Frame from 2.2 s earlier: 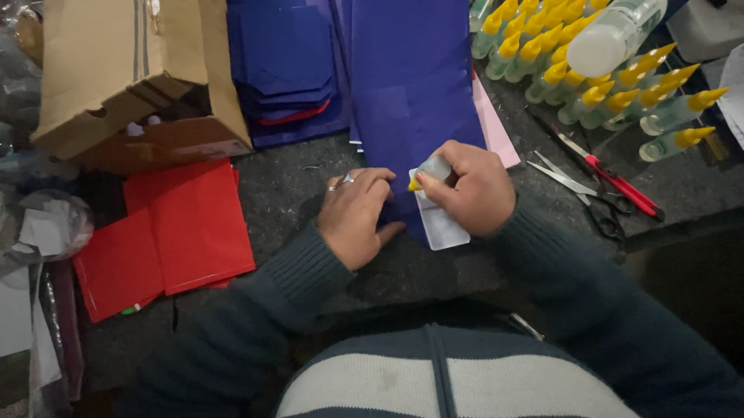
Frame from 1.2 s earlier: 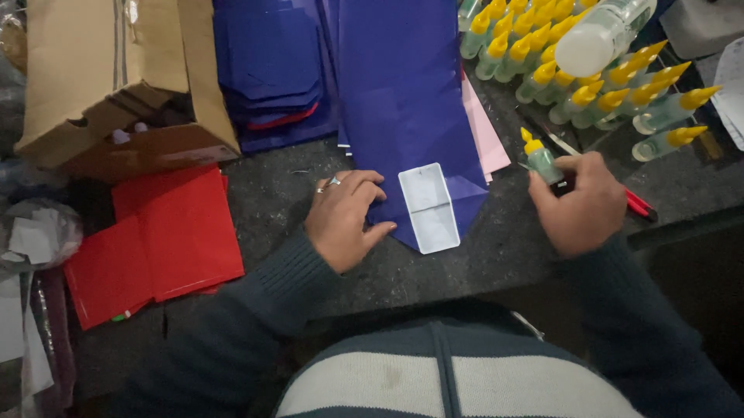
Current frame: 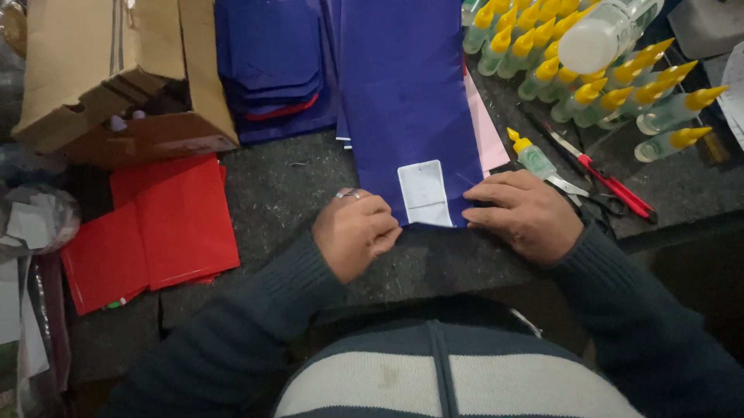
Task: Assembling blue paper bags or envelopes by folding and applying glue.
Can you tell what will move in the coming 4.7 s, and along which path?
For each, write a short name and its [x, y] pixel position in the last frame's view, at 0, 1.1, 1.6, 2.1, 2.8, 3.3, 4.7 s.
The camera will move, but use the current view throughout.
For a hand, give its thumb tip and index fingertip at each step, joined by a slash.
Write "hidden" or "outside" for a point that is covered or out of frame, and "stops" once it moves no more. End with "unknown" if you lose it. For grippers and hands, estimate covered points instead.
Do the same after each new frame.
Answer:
left hand: [394, 233]/[389, 233] [395, 230]/[383, 234] [397, 231]/[385, 233] [398, 226]/[393, 221] [408, 245]/[406, 229] [413, 255]/[426, 217] [398, 216]/[393, 192]
right hand: [486, 224]/[469, 214] [465, 223]/[478, 220] [466, 222]/[479, 221] [467, 220]/[477, 213] [484, 240]/[469, 215] [459, 252]/[439, 217] [471, 200]/[476, 176]

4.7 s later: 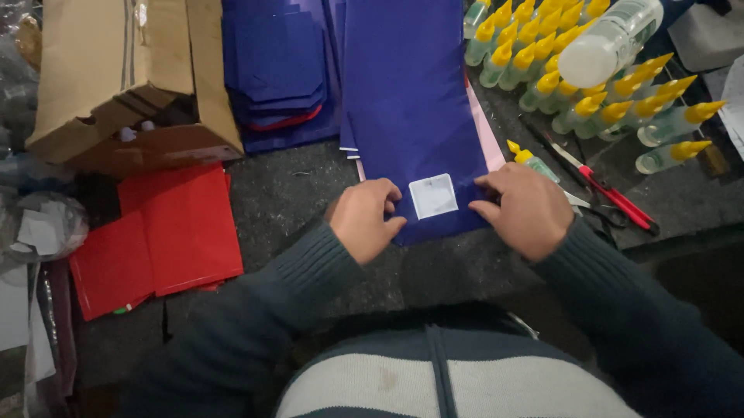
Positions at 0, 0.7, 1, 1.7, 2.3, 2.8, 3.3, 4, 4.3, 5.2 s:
left hand: [401, 222]/[395, 198] [389, 215]/[395, 205] [386, 214]/[397, 206] [389, 216]/[393, 213] [389, 216]/[391, 213] [389, 216]/[391, 214] [388, 216]/[392, 214] [453, 286]/[438, 208] [443, 307]/[414, 216] [458, 286]/[443, 205]
right hand: [473, 206]/[478, 184] [481, 206]/[477, 196] [482, 213]/[471, 200] [489, 229]/[470, 211] [491, 225]/[475, 200] [477, 235]/[467, 206] [428, 283]/[432, 212] [441, 273]/[432, 213] [432, 282]/[457, 205] [451, 267]/[455, 208]

